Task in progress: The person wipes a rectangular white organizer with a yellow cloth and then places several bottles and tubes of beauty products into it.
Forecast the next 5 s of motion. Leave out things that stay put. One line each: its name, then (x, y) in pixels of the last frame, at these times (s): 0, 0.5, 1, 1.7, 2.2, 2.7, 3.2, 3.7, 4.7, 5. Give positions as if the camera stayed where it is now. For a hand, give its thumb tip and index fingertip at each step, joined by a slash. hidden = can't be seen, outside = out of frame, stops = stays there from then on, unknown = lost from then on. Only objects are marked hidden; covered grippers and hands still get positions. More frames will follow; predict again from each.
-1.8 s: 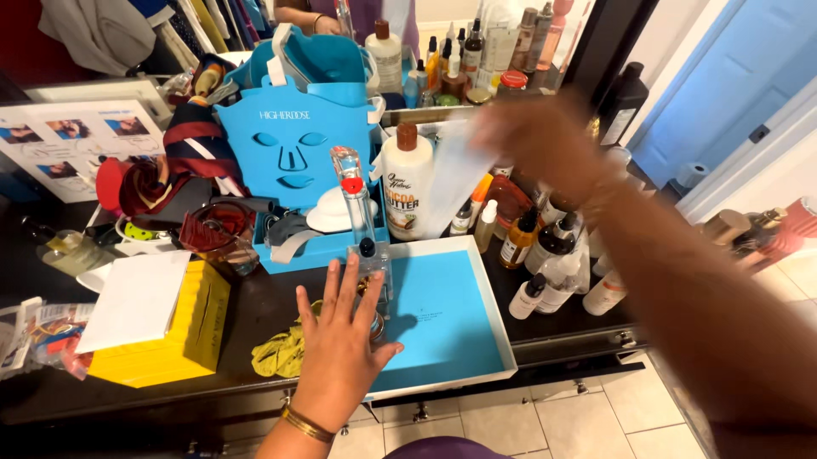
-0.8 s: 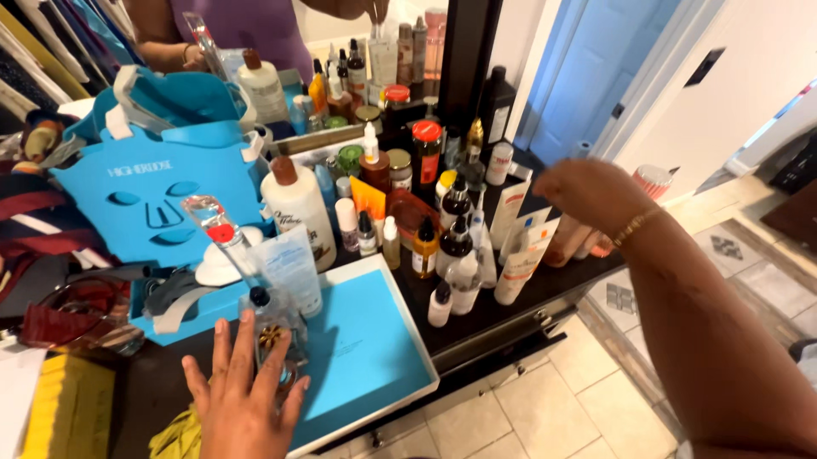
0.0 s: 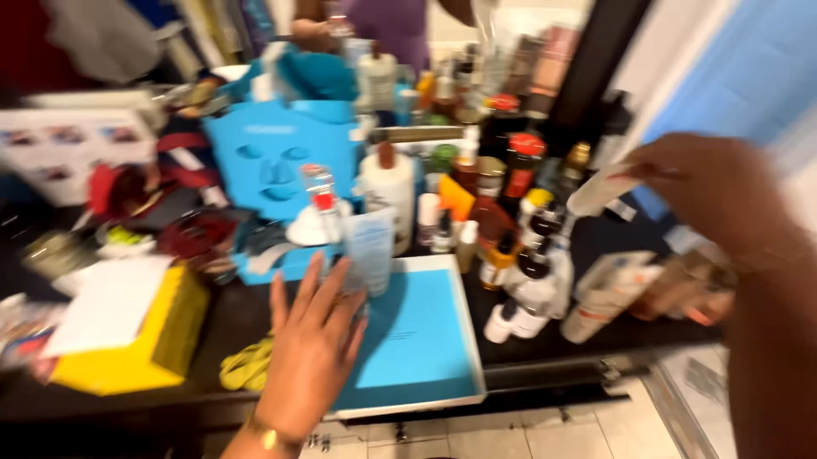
white tube with red label: (603, 190) (382, 289) (383, 278) (375, 292) (375, 270) stops
white tube with blue square: (610, 272) (610, 272) (610, 272) (610, 272) (598, 254) (420, 285) (386, 308) (383, 306) (362, 331) (395, 321)
white tube with orange square: (634, 280) (634, 280) (634, 280) (634, 280) (634, 280) (634, 280) (634, 280) (627, 273) (376, 292) (375, 290)
left hand: (361, 322)/(359, 298) (354, 289)/(355, 261) (365, 230)/(370, 214) (365, 276)/(387, 241) (363, 277)/(387, 236) (350, 314)/(343, 293) (422, 369)/(401, 346) (417, 357)/(411, 342) (372, 329)/(371, 296) (377, 323)/(372, 308)
right hand: (639, 174)/(632, 162) (384, 268)/(380, 258) (379, 294)/(386, 269) (495, 267)/(484, 250) (621, 236)/(615, 233) (461, 273)/(446, 249) (409, 291)/(407, 277) (646, 276)/(635, 253) (416, 285)/(413, 267) (405, 358)/(404, 334)

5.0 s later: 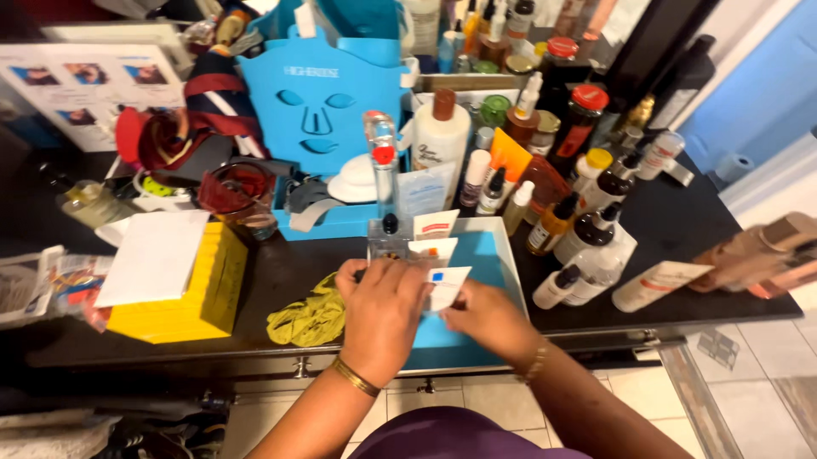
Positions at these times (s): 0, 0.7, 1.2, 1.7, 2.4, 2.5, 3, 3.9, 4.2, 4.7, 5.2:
white tube with blue square: (442, 287) (432, 292) (427, 339) (422, 320) (416, 321) (438, 328) (425, 284) (437, 281) stops
cream tube with dark lettering and orange band: (655, 286) (675, 311) (427, 292) (412, 286) (415, 282) (413, 292) (422, 319) (419, 311) stops
dark spray bottle with white label: (605, 189) (605, 189) (605, 189) (605, 189) (605, 189) (605, 189) (605, 189) (605, 189) (606, 185) (646, 153) (454, 205)
left hand: (429, 288)/(426, 273) (413, 300)/(398, 259) (417, 327)/(411, 317) (410, 312)/(404, 298) (406, 278)/(407, 264) (404, 288)/(401, 281) (400, 312)/(411, 315) (432, 315)/(416, 276) (444, 328)/(417, 264) (419, 333)/(389, 280) (418, 285)/(398, 223)
right hand: (442, 323)/(440, 298) (699, 312)/(676, 297) (442, 298)/(434, 273) (452, 325)/(460, 304) (418, 335)/(425, 316) (439, 339)/(443, 317) (436, 304)/(440, 284) (655, 248)/(656, 243) (595, 195)/(616, 171) (647, 163)/(678, 120) (448, 224)/(449, 191)

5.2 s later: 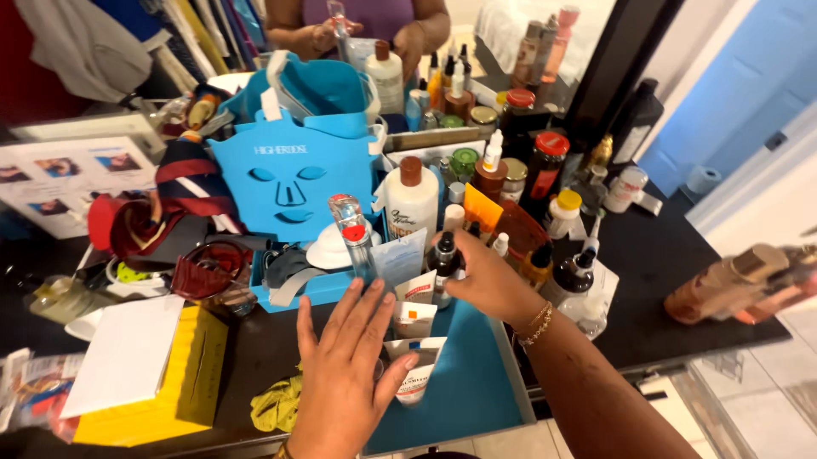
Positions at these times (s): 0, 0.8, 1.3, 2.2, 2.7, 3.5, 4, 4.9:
wide dark dropper bottle with white label: (569, 277) (569, 277) (567, 288) (566, 259) (477, 293) (478, 284) (488, 280) (488, 280)
amber dropper bottle: (537, 265) (537, 265) (537, 265) (537, 265) hidden hidden (540, 283) (492, 316)
left hand: (413, 359)/(386, 297) (419, 292)/(404, 272) (403, 279)/(410, 284) (443, 318)/(436, 297) (441, 321)/(438, 297) (438, 323)/(439, 300) (428, 336)/(428, 315) (488, 397)/(496, 373)
right hand: (441, 284)/(438, 249) (439, 282)/(441, 247) (546, 260)/(542, 243) (594, 250)/(589, 224) (487, 278)/(472, 266) (468, 266)/(479, 247) (541, 266)/(542, 243) (503, 300)/(482, 301)

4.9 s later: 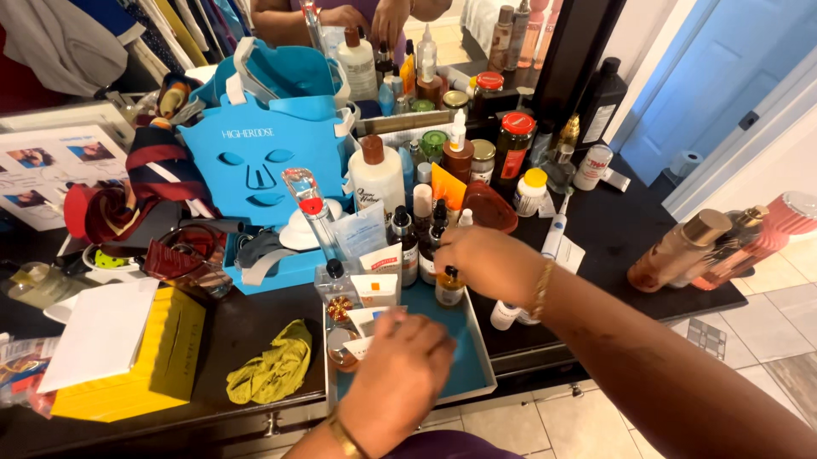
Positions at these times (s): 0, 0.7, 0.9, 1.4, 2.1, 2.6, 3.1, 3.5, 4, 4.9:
wide dark dropper bottle with white label: (433, 250) (433, 250) (433, 250) (433, 250) (433, 250) (433, 250) (433, 250) (433, 250) (430, 280) (425, 331)
amber dropper bottle: (449, 286) (416, 283) (406, 283) stops
clear bottle with white nozzle: (536, 286) (536, 286) (537, 272) (541, 228) (434, 288) (437, 286) (447, 296) (443, 323) (438, 367) (438, 367)
pink ribbed bottle: (754, 241) (754, 241) (754, 241) (754, 241) (754, 241) (774, 239) (649, 233) (472, 225) (536, 214) (439, 231)
left hand: (438, 356)/(446, 334) (450, 357)/(456, 343) (438, 337)/(432, 292) (451, 334)/(434, 301) (452, 340)/(446, 320) (450, 344)/(453, 328) (461, 361)/(468, 344) (448, 307)/(451, 284) (444, 249)/(451, 241) (428, 308)/(428, 313)
right hand: (459, 270)/(440, 271) (400, 286)/(392, 257) (497, 271)/(496, 253) (575, 233)/(580, 215) (742, 215)/(732, 218) (742, 256)/(762, 231) unknown

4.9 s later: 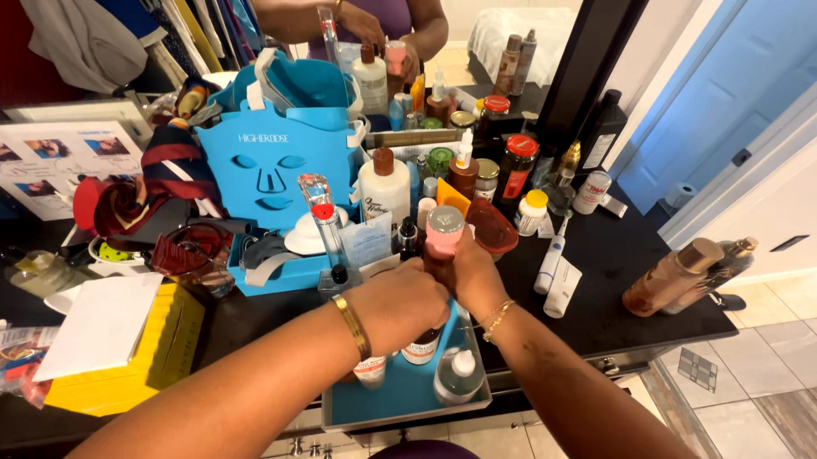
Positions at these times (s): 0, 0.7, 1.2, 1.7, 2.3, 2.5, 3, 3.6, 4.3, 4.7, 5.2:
clear bottle with white nozzle: (458, 376) (458, 376) (458, 376) (458, 376) (458, 376) (458, 376) (458, 376) (458, 376) (458, 376) (447, 369) (445, 364)
bronze mist bottle: (670, 277) (670, 277) (635, 262) (452, 270) (437, 272) (433, 272) stops
dark mist bottle with gold sprayer: (711, 274) (711, 274) (711, 274) (711, 274) (711, 274) (701, 272) (473, 300) (453, 298) (444, 306) stops
small white bottle with dark cap: (498, 323) (498, 323) (498, 323) (498, 323) (498, 323) (498, 323) (498, 323) (498, 323) (498, 323) (498, 323) (540, 314)
left hand: (426, 319)/(425, 324) (438, 370)/(456, 374) (424, 378)/(449, 378) (428, 297)/(426, 261) (430, 273)/(442, 254) (442, 284)/(461, 252) (429, 329)/(436, 304) (421, 325)/(431, 321) (402, 359)/(417, 331) (443, 397)/(431, 372) (401, 413)/(397, 392)
right hand: (423, 264)/(446, 223) (651, 252)/(706, 223) (615, 274)/(662, 255) (445, 291)/(466, 251) (678, 268)/(788, 254) (675, 279)/(728, 271) (446, 336)/(464, 292) (439, 333)/(456, 295) (460, 353)/(477, 323) (491, 371)/(501, 357) (531, 324)/(550, 294)

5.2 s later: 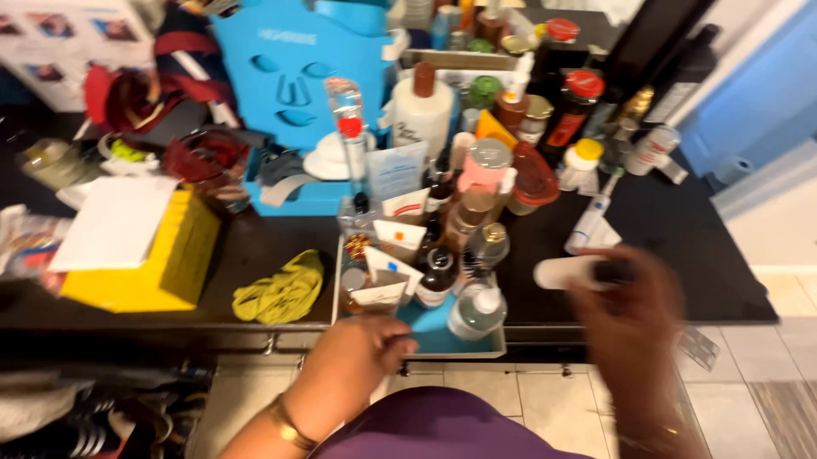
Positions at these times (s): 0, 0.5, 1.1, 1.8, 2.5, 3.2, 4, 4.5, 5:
small white bottle with dark cap: (581, 273) (431, 334) (335, 333) (342, 312) (344, 297) stops
small plain white tube: (603, 237) hidden hidden (591, 227) (387, 321) (355, 319) (376, 331) (377, 318) (365, 329)
left hand: (416, 348)/(412, 326) (376, 333)/(365, 339) (327, 354)/(328, 313) (352, 344)/(322, 288) (358, 346)/(344, 321) (349, 354)/(335, 324) (324, 354)/(327, 330) (322, 366)/(338, 329) (50, 175)/(43, 161)
right hand: (568, 281)/(597, 253) (432, 357)/(433, 312) (335, 353)/(327, 315) (565, 246)/(610, 232) (376, 343)/(384, 307) (372, 360)/(375, 335) (361, 354)/(389, 332) (366, 348)/(380, 324) (375, 368)/(388, 351)

